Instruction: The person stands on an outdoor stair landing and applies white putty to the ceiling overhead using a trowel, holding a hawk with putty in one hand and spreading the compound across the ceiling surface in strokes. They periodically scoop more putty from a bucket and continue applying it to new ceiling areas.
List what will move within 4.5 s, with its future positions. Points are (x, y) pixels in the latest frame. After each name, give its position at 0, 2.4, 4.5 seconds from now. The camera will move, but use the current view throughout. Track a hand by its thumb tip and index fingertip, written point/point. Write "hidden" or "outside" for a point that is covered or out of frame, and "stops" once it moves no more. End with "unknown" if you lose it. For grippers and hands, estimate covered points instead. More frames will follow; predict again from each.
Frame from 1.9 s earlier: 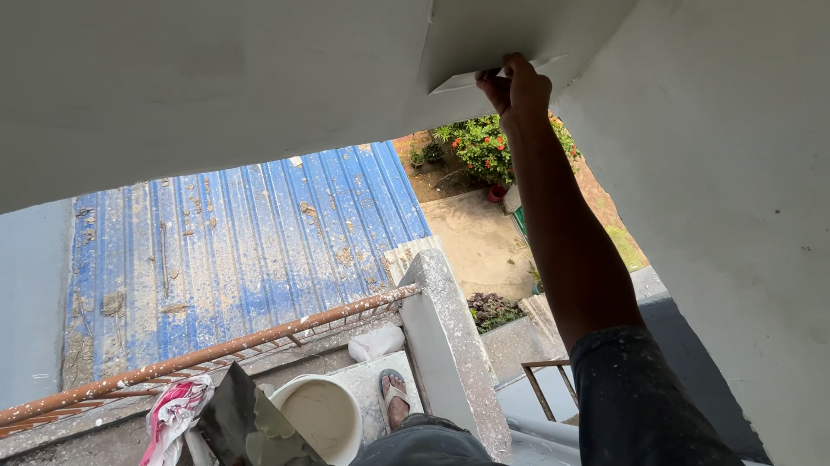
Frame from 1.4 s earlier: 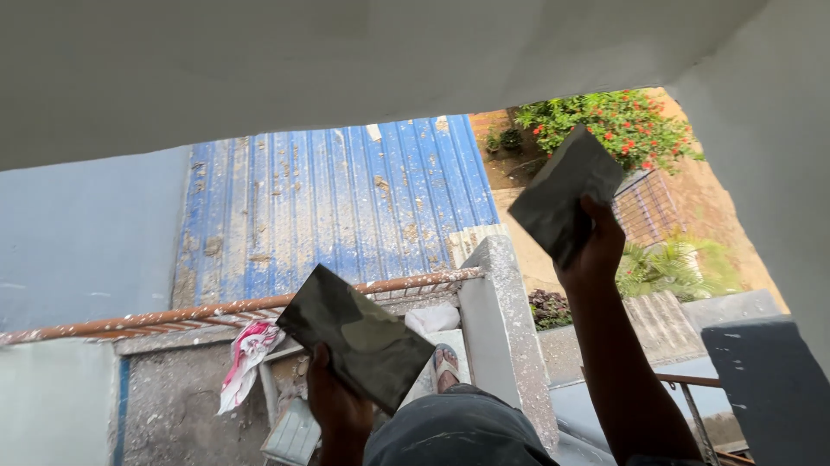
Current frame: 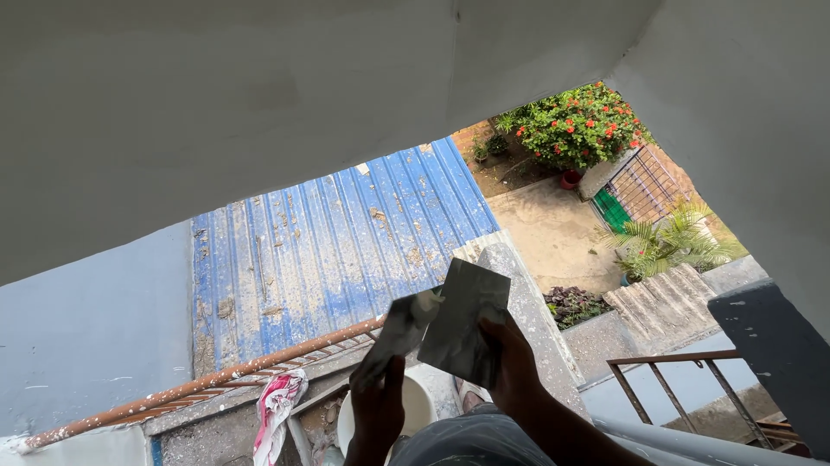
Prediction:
rectangular steel putty blade: (464, 322) hidden (557, 130)
rectangular steel putty blade (hawk): (396, 337) (355, 325) hidden
left hand: (398, 361)/(403, 354) (337, 345)/(328, 324) unknown

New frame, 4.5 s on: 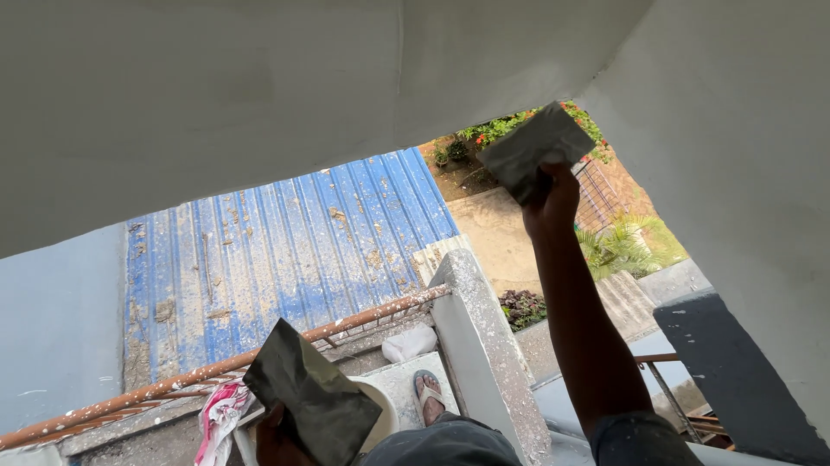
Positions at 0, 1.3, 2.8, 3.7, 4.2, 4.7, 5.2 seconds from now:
rectangular steel putty blade: (537, 153) (427, 167) hidden (457, 311) (435, 246) (402, 172) (410, 115)
rectangular steel putty blade (hawk): hidden (265, 401) (317, 353) (307, 343) (291, 382) (247, 407) (249, 401)
right hand: (548, 162)/(551, 164) (425, 175)/(432, 168) unknown

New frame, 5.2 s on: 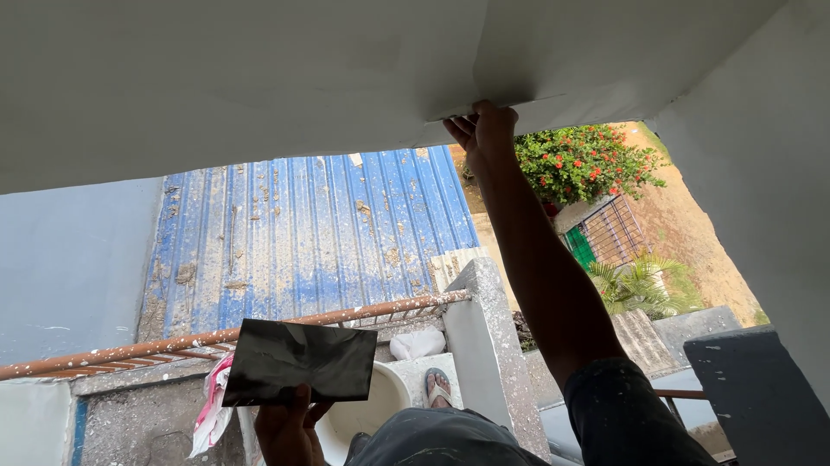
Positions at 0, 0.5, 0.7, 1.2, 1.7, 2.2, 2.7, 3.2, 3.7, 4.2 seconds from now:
rectangular steel putty blade: (493, 109) (522, 16) outside (540, 146) (453, 331) (465, 323) (459, 186) (458, 130) (497, 26) hidden
rectangular steel putty blade (hawk): (301, 364) (311, 351) (321, 343) (364, 331) (382, 375) (420, 356) (300, 374) (287, 381) (299, 364) (319, 349)
left hand: (303, 390)/(286, 369) (310, 377)/(298, 358) (318, 368)/(307, 349) (331, 336)/(344, 315) (359, 377)/(378, 366) (402, 378)/(421, 341) (301, 403)/(288, 382) (289, 409)/(271, 391) (298, 389)/(285, 371) (310, 375)/(300, 354)
right hand: (473, 105)/(473, 100) outside outside (516, 198)/(531, 172) (463, 344)/(452, 328) (483, 327)/(471, 319) (454, 197)/(459, 188) (441, 127)/(440, 119) (486, 6)/(481, 8) unknown

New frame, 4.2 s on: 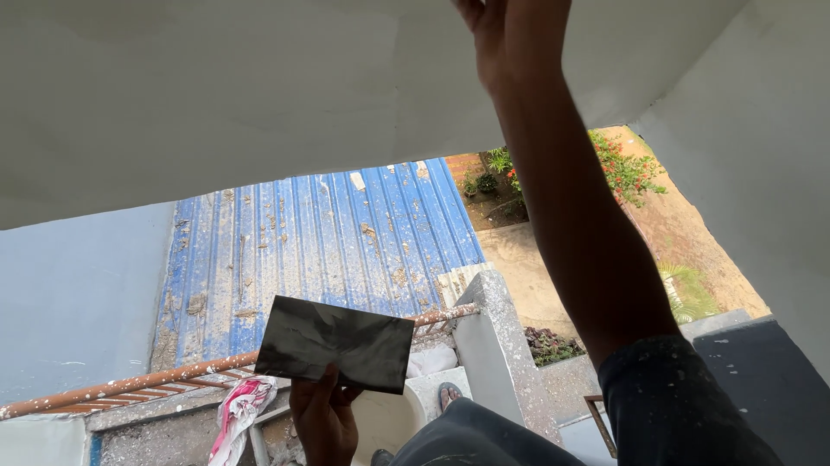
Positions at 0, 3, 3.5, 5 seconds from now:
rectangular steel putty blade: hidden hidden (464, 344) (490, 126)
rectangular steel putty blade (hawk): (336, 344) (348, 333) (406, 354) (305, 365)
left hand: (328, 369)/(318, 349) (337, 356)/(326, 332) (386, 360)/(406, 350) (316, 384)/(312, 375)

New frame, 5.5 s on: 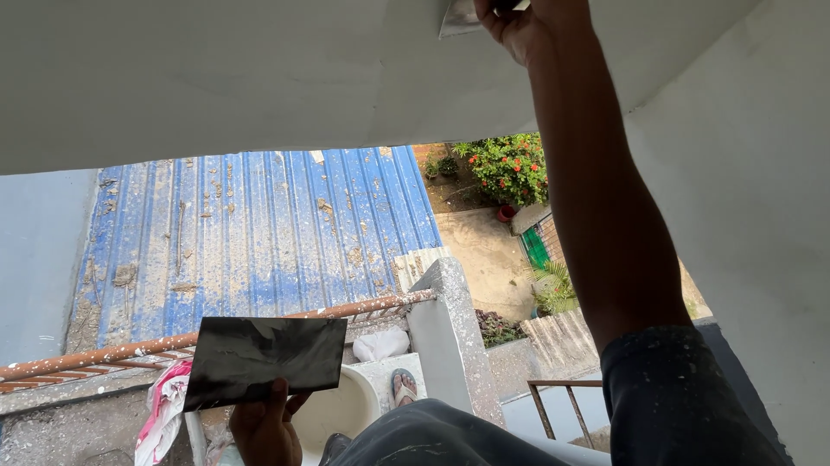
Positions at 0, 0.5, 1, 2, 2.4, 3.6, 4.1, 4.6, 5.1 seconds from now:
rectangular steel putty blade: (443, 177) (420, 255) (393, 345) (427, 185) (404, 143) (473, 19) (393, 322) (468, 132) (492, 49)
rectangular steel putty blade (hawk): (266, 361) (284, 355) (325, 360) (239, 376) (239, 386) (292, 337) (326, 367) (269, 389) (283, 387)
left hand: (279, 383)/(269, 370) (287, 380)/(280, 362) (304, 370)/(321, 361) (256, 403)/(248, 389) (254, 414)/(250, 413) (285, 365)/(284, 354) (296, 380)/(306, 381) (244, 411)/(257, 392) (264, 417)/(261, 410)

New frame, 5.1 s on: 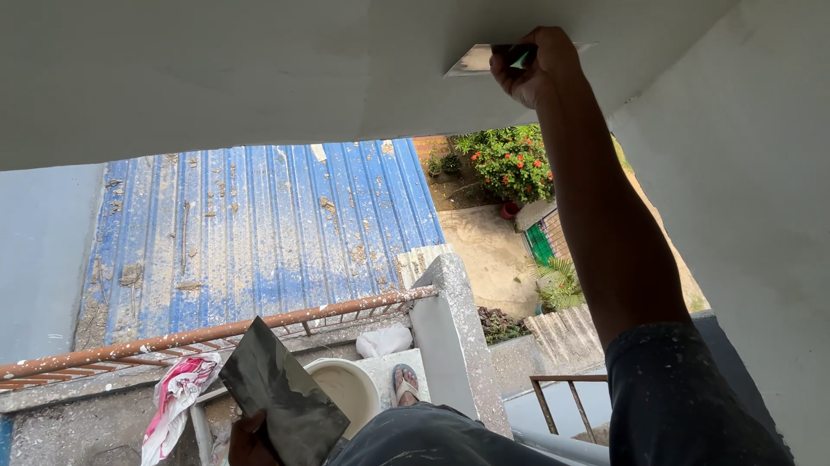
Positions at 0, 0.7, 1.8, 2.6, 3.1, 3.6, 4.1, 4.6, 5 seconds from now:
rectangular steel putty blade: (512, 58) (451, 142) (394, 433) (338, 437) (328, 445) (317, 456) (300, 426) (333, 404) (331, 444)
rectangular steel putty blade (hawk): (284, 393) (287, 397) (334, 402) outside outside outside (260, 451) (240, 443) (213, 451)
left hand: (265, 424)/(262, 416) (263, 425)/(265, 416) (303, 400)/(333, 383) outside outside outside (223, 447)/(244, 424) (200, 456)/(213, 425) outside/(182, 431)
right hand: (520, 33)/(511, 41) (452, 141)/(451, 143) (383, 430)/(366, 420) (327, 436)/(318, 429) (318, 455)/(311, 453) (316, 456)/(311, 439) (303, 441)/(286, 437) (339, 414)/(343, 376) (346, 465)/(339, 439)

